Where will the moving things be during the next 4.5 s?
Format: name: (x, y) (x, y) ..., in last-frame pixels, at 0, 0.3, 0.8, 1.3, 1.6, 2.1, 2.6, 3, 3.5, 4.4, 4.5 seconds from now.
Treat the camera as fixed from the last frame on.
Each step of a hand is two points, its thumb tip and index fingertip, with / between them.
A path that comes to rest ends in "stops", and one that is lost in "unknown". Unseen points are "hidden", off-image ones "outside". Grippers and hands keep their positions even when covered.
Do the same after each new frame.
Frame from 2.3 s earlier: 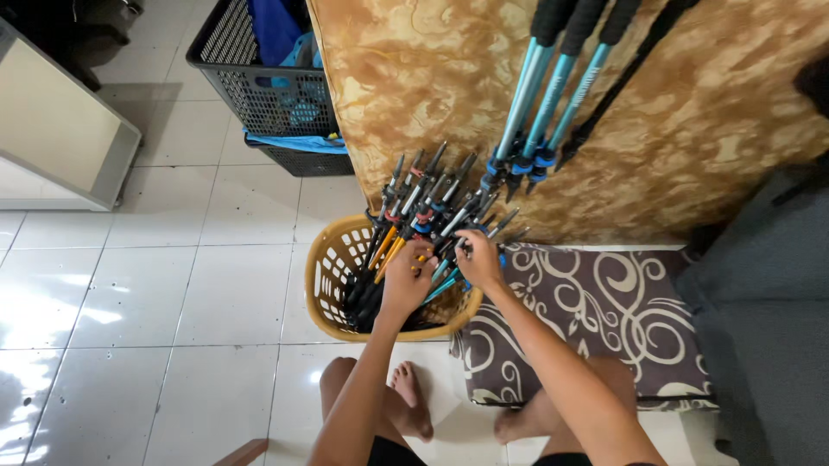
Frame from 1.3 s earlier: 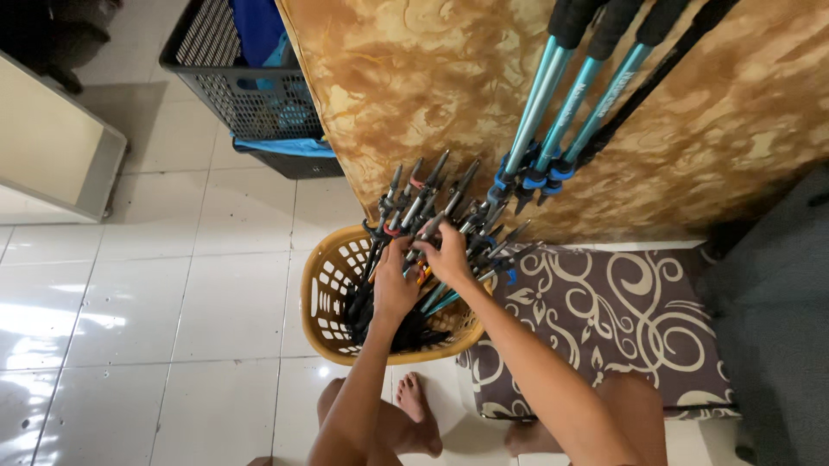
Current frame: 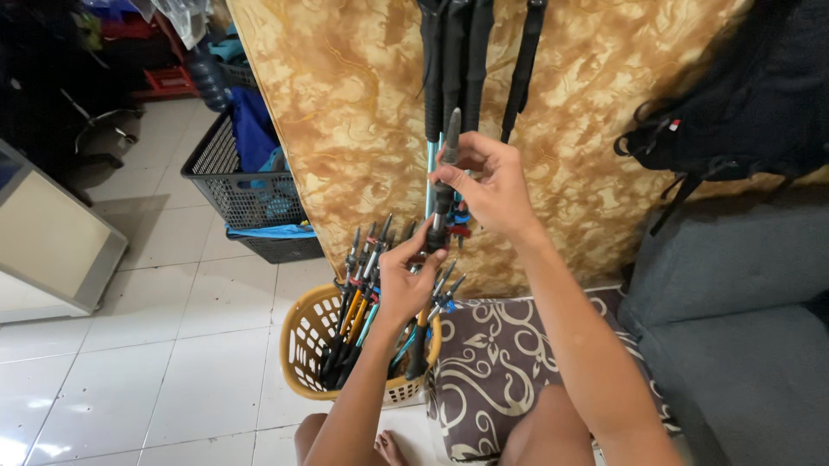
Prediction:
orange trekking pole with red clamps: (431, 265) (438, 262) (441, 266) (427, 272) (428, 270) (430, 271) (423, 270) (430, 268) (437, 273) (442, 285) (439, 289)
left hand: (446, 250)/(435, 217) (454, 249)/(434, 215) (453, 253)/(440, 217) (431, 244)/(428, 220) (434, 252)/(430, 226) (447, 255)/(416, 210) (458, 256)/(390, 214) (447, 258)/(433, 212) (452, 260)/(402, 197) (455, 266)/(445, 234) (455, 269)/(445, 235)
right hand: (433, 165)/(437, 154) (429, 178)/(439, 163) (436, 187)/(448, 169) (437, 219)/(437, 194) (437, 229)/(439, 205) (443, 216)/(440, 198) (429, 196)/(416, 194) (436, 166)/(424, 167) (436, 170)/(437, 165) (443, 182)/(437, 181) (444, 185)/(437, 185)

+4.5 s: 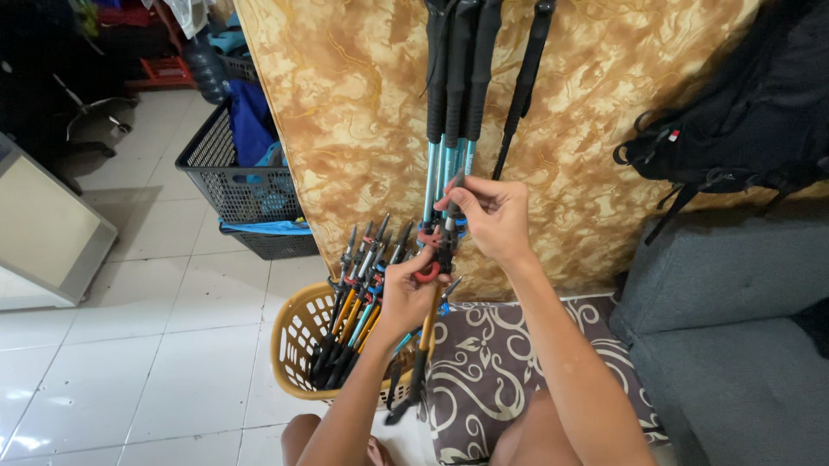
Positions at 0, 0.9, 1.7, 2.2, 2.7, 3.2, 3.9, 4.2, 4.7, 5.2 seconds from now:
orange trekking pole with red clamps: (437, 290) (424, 254) (424, 260) (415, 261) (415, 264) (416, 262) (407, 264) stops
left hand: (453, 271)/(444, 236) (433, 232)/(414, 194) (426, 228)/(414, 218) (427, 232)/(413, 203) (426, 236)/(406, 204) (423, 241)/(403, 206) (423, 246)/(401, 216) (416, 244)/(395, 217) stops
right hand: (445, 186)/(439, 185) (434, 209)/(433, 191) (440, 225)/(437, 222) (435, 225)/(430, 225) (436, 231)/(427, 229) (434, 230)/(427, 243) (427, 234)/(417, 240) (419, 231)/(410, 240) stops

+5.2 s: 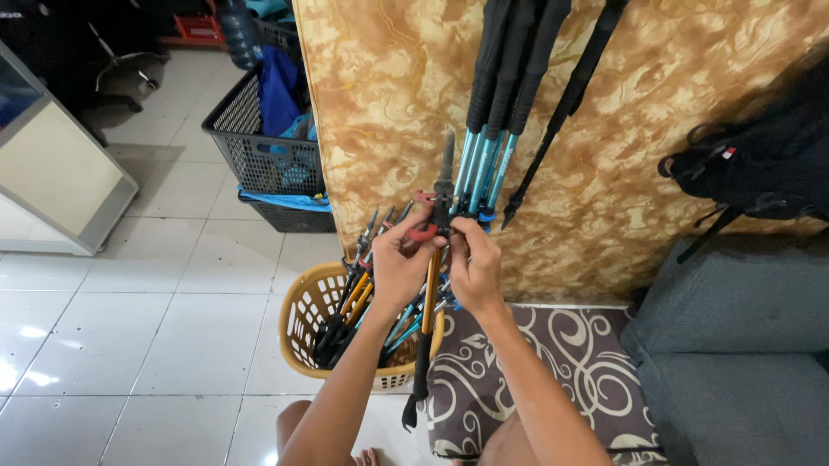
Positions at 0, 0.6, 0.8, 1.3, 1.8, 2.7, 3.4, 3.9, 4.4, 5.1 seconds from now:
orange trekking pole with red clamps: (434, 261) (442, 261) (440, 258) (440, 256) (453, 250) (441, 249) (447, 253) (455, 248) (438, 237) (442, 243)
left hand: (450, 237)/(433, 211) (453, 239)/(438, 213) (450, 232)/(436, 210) (451, 228)/(436, 202) (452, 211)/(462, 176) (456, 222)/(450, 184) (458, 229)/(449, 188) (459, 221)/(435, 170) (448, 216)/(441, 196) (454, 217)/(441, 197)
right hand: (457, 231)/(444, 231) (467, 230)/(453, 233) (464, 227)/(451, 230) (455, 231)/(456, 211) (454, 223)/(442, 229) (476, 205)/(468, 196) (484, 217)/(461, 193) (435, 219)/(459, 187) (459, 202)/(461, 196) (467, 200)/(465, 198)

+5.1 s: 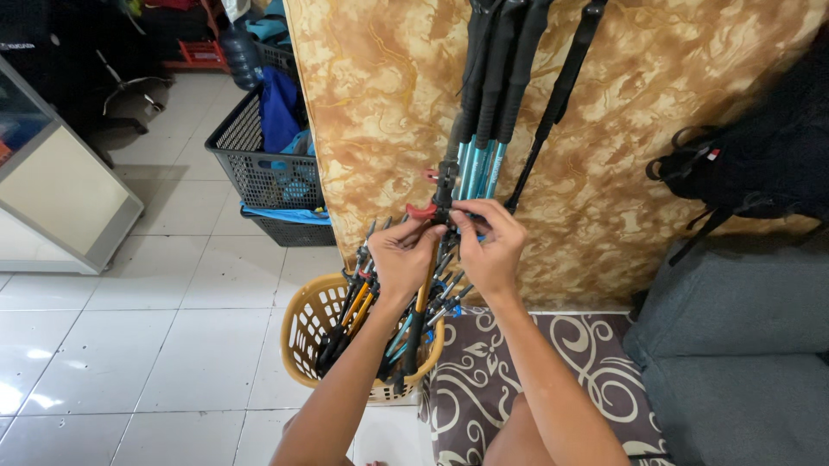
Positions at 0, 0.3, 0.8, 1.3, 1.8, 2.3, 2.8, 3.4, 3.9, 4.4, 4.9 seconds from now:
left hand: (445, 224)/(432, 205) (446, 225)/(435, 208) (455, 225)/(434, 189) (459, 232)/(445, 181) (450, 230)/(443, 194) (435, 221)/(434, 197) (440, 223)/(446, 208) (446, 226)/(457, 221) (443, 224)/(450, 210) (451, 229)/(445, 206) (449, 230)/(444, 184)
right hand: (456, 206)/(454, 204) (457, 207)/(451, 210) (443, 218)/(457, 184) (469, 220)/(459, 187) (446, 230)/(452, 193) (450, 208)/(455, 197) (458, 208)/(460, 200) (471, 211)/(460, 222) (464, 210)/(463, 211) (468, 213)/(465, 215) (472, 215)/(469, 200)

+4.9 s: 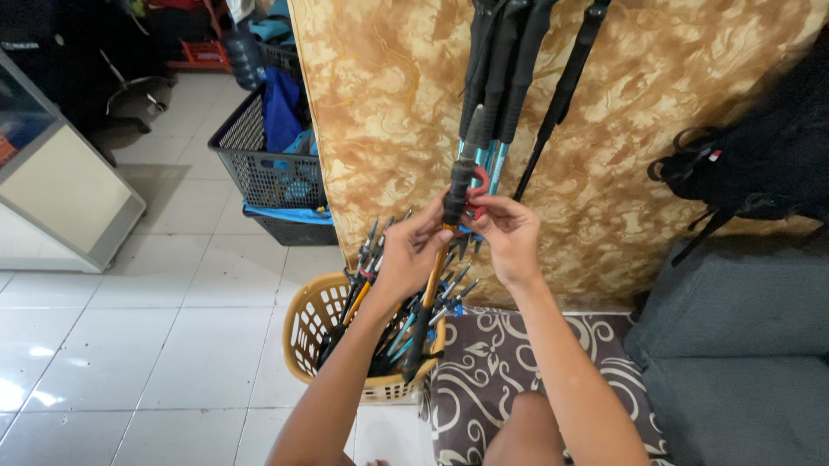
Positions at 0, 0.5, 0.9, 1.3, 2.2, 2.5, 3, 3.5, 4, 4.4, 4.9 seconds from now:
left hand: (453, 228)/(448, 183) (456, 236)/(446, 186) (456, 240)/(444, 196) (457, 240)/(452, 197) (458, 229)/(447, 194) (450, 229)/(432, 190) (458, 230)/(447, 199) (459, 231)/(450, 206) (464, 232)/(448, 213) (467, 234)/(448, 211) (461, 236)/(452, 190)
right hand: (476, 214)/(473, 199) (481, 208)/(471, 194) (480, 207)/(469, 190) (461, 217)/(468, 194) (456, 201)/(462, 195) (461, 191)/(455, 193) (482, 192)/(471, 190) (477, 193)/(467, 196) (484, 193)/(470, 194) (487, 191)/(471, 204) (470, 197)/(465, 172)

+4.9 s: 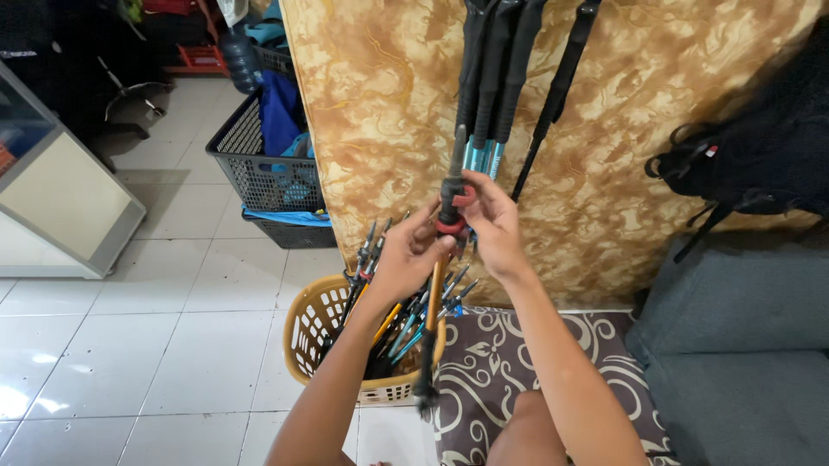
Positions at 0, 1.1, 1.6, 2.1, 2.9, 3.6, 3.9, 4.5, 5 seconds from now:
left hand: (457, 237)/(447, 191) (451, 234)/(447, 179) (446, 235)/(435, 180) (423, 221)/(427, 185) (436, 220)/(445, 186) (454, 246)/(440, 179) (451, 247)/(436, 179) (468, 249)/(446, 193) (450, 240)/(437, 187)
right hand: (464, 198)/(460, 173) (453, 192)/(457, 166) (452, 197)/(449, 172) (453, 186)/(451, 180) (465, 185)/(460, 182) (461, 209)/(457, 182) (457, 213)/(460, 182) (483, 199)/(467, 182) (454, 213)/(458, 193)

